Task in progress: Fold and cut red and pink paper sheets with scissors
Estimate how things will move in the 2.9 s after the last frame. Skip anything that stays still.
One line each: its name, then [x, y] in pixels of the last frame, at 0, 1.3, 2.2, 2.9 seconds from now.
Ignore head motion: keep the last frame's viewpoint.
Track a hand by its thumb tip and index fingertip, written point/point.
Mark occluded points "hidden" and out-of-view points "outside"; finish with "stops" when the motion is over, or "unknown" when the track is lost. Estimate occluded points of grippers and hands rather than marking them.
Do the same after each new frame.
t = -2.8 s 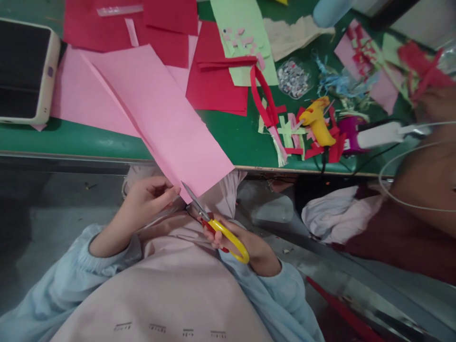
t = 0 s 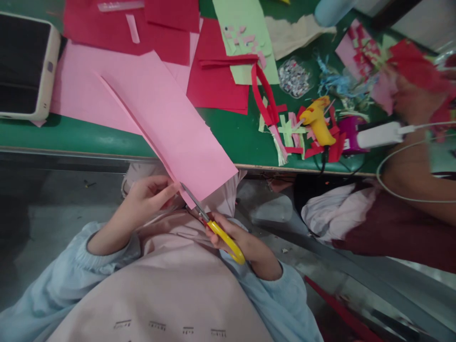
folded pink paper sheet: [168, 123] [171, 130] [171, 134] [170, 136]
left hand: [183, 186]/[170, 203] [183, 189]/[168, 207] [182, 194]/[171, 212] [183, 196]/[175, 211]

